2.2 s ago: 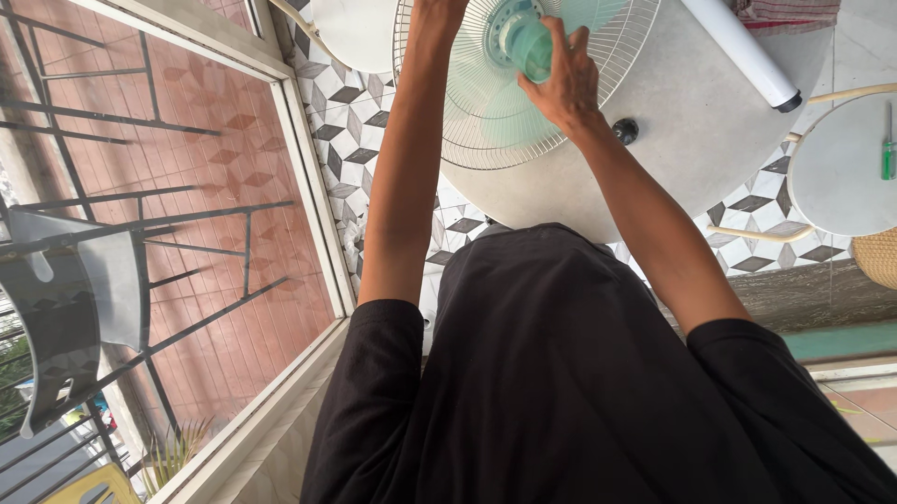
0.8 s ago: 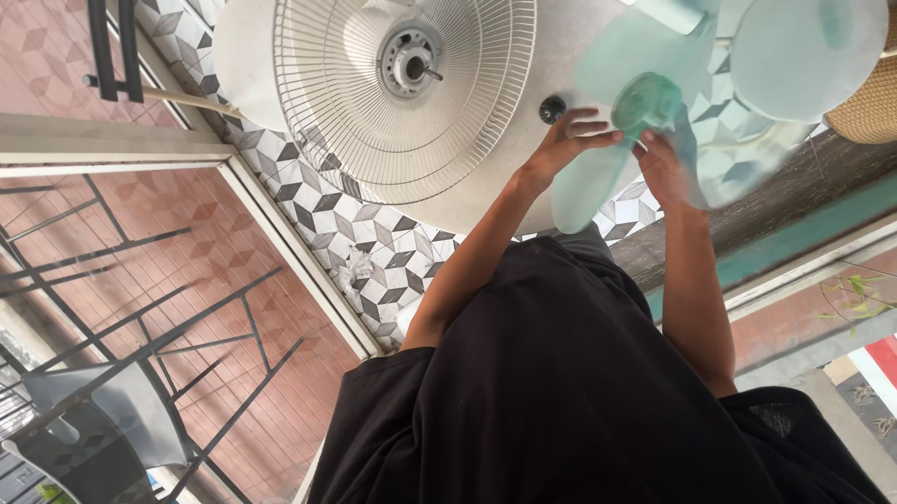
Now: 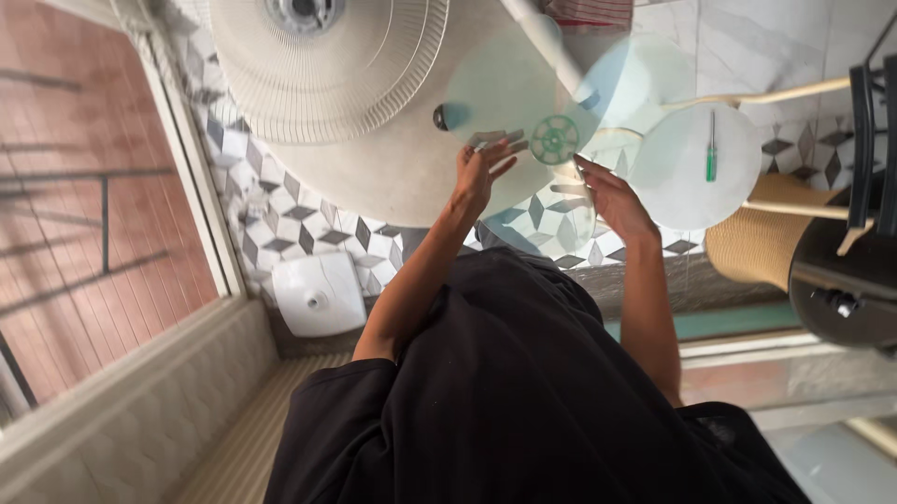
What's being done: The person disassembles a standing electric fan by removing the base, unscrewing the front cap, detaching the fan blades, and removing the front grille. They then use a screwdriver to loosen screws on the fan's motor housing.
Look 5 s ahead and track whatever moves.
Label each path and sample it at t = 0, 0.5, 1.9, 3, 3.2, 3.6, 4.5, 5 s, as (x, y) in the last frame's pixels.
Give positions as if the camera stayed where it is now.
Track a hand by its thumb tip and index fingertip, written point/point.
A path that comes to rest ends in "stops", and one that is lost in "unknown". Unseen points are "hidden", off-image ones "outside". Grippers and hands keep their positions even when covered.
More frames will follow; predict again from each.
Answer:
translucent green fan blade: (555, 139) (534, 115) (655, 47) (549, 66) (549, 64) (538, 41) stops
white fan pole with green collar: (549, 45) (549, 45) (508, 72) (475, 154) (476, 154) (473, 150) (353, 114) (353, 114)
left hand: (501, 145)/(502, 135) (478, 125)/(478, 112) (533, 97)/(508, 96) (499, 193)/(475, 188) (500, 193)/(474, 187) (499, 197)/(471, 187) (474, 210)/(445, 201) (331, 272)/(307, 262)
right hand: (593, 176)/(579, 161) (561, 156)/(558, 136) (679, 72)/(683, 66) (574, 81)/(574, 78) (566, 86)/(576, 72) (558, 114)/(573, 76) (512, 183)/(508, 138) (373, 189)/(382, 159)

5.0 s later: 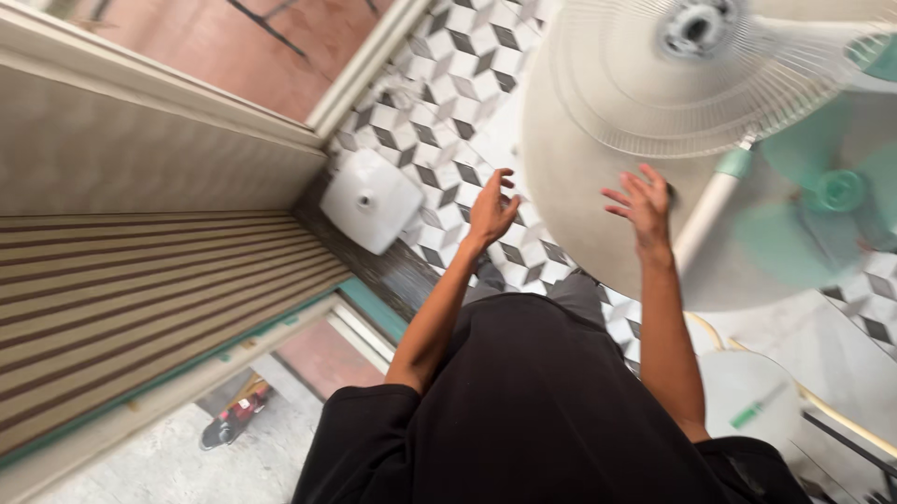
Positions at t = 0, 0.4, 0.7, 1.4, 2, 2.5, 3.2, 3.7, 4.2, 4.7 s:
white wire fan grille: (697, 35) (697, 35) (697, 35) (697, 35) outside outside stops
grey plastic ring nut: (694, 28) (694, 28) (694, 28) outside outside outside outside outside outside outside
left hand: (520, 198)/(512, 174) (544, 101)/(535, 82) (571, 48)/(562, 25) outside outside outside outside outside outside outside
right hand: (628, 181)/(645, 167) (628, 92)/(626, 103) (630, 37)/(620, 60) outside outside outside outside outside outside outside

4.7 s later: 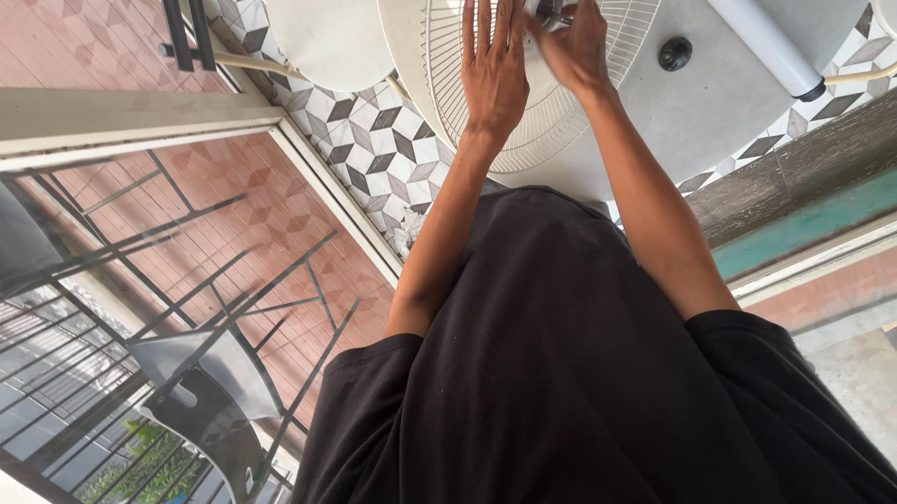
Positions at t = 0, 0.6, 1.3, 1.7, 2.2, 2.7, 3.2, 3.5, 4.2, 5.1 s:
white wire fan grille: (540, 35) (538, 34) (538, 25) (540, 25) (541, 21) (542, 9) (544, 2) outside outside (560, 41)
grey plastic ring nut: (548, 11) (550, 13) (547, 9) (550, 8) (547, 9) (549, 15) (548, 15) (550, 15) (547, 16) (554, 42)
left hand: (504, 54)/outside (505, 51)/outside (501, 51)/outside (499, 53)/outside (495, 60)/outside (494, 56)/outside (497, 60)/outside (503, 56)/outside (498, 61)/outside (511, 76)/(513, 6)
right hand: (525, 21)/outside (532, 14)/outside (530, 28)/outside (528, 18)/outside (531, 25)/(556, 0) (522, 34)/outside (524, 33)/outside (526, 31)/outside (526, 15)/(551, 12) (554, 48)/(557, 4)

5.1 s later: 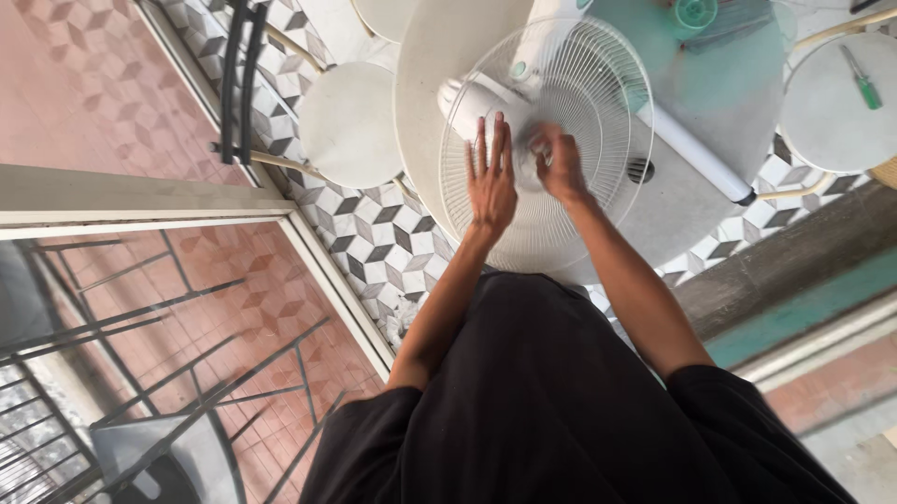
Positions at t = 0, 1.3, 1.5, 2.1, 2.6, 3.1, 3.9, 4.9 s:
white wire fan grille: (544, 146) (554, 168) (554, 172) (546, 176) (532, 186) (518, 187) (523, 201) (764, 312)
grey plastic ring nut: (540, 146) (675, 152) (722, 155) (748, 149) (727, 156) (712, 142) stops
left hand: (504, 171)/(505, 119) (457, 139)/(455, 131) (458, 142)/(455, 128) (440, 146)/(442, 132) (424, 162)/(426, 149) (416, 149)/(421, 152) (401, 132)/(411, 127) (712, 210)/(712, 183)
right hand: (540, 149)/(541, 118) (687, 148)/(697, 135) (735, 148)/(746, 140) (748, 144)/(767, 138) (724, 158)/(743, 151) (646, 192)/(654, 195) (678, 250)/(643, 236) (877, 431)/(837, 400)

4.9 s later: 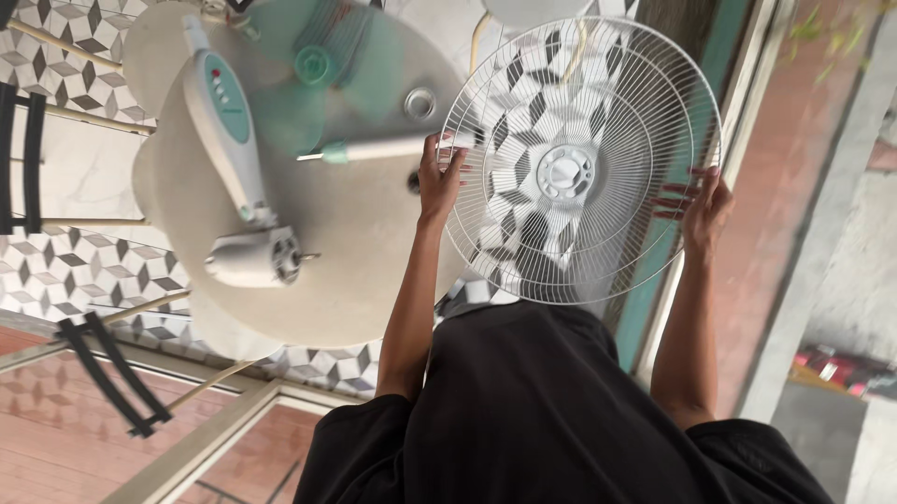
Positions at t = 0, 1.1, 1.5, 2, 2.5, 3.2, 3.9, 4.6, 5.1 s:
white wire fan grille: (568, 171) (632, 61) (633, 47) (645, 54) (650, 69) (623, 11) (525, 54) stops
green-handled screwdriver: outside outside outside outside outside outside (580, 41) (476, 195) (351, 266)
left hand: (464, 150)/(450, 134) (531, 52)/(518, 36) (535, 27)/(526, 30) outside outside (557, 9)/(559, 9) (561, 59)/(560, 55) (422, 254)/(396, 243) (349, 380)/(331, 376)
right hand: (721, 166)/(691, 168) (773, 39)/(749, 51) (769, 18)/(745, 36) (775, 30)/(753, 40) (773, 40)/(753, 51) outside/(727, 5) (593, 39)/(589, 16) (483, 205)/(479, 193) (362, 278)/(365, 264)

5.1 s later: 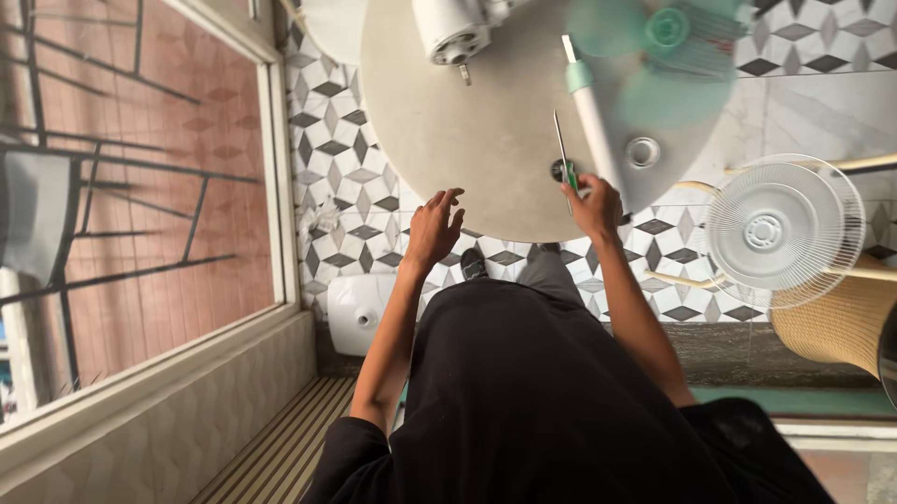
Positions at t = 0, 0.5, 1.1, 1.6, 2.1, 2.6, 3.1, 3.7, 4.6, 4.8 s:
green-handled screwdriver: (566, 164) (532, 86) (526, 65) (535, 75) (536, 74) (540, 70) (536, 114) (497, 83) (449, 23) (441, 16)
white fan motor housing with control column: (451, 25) (451, 25) (451, 25) (451, 25) outside outside (437, 13) (439, 31) (429, 15) (429, 17)
left hand: (463, 211)/(463, 190) (421, 177)/(419, 160) (408, 96)/(405, 68) (428, 33)/outside (444, 26)/outside (426, 32)/outside (406, 14)/outside (395, 17)/outside (392, 9)/outside (394, 12)/outside
right hand: (563, 186)/(577, 183) (520, 102)/(539, 102) (504, 81)/(536, 67) (513, 86)/(543, 75) (516, 99)/(544, 85) (523, 95)/(543, 84) (534, 110)/(556, 120) (485, 71)/(520, 87) (441, 11)/(467, 4) (432, 3)/outside

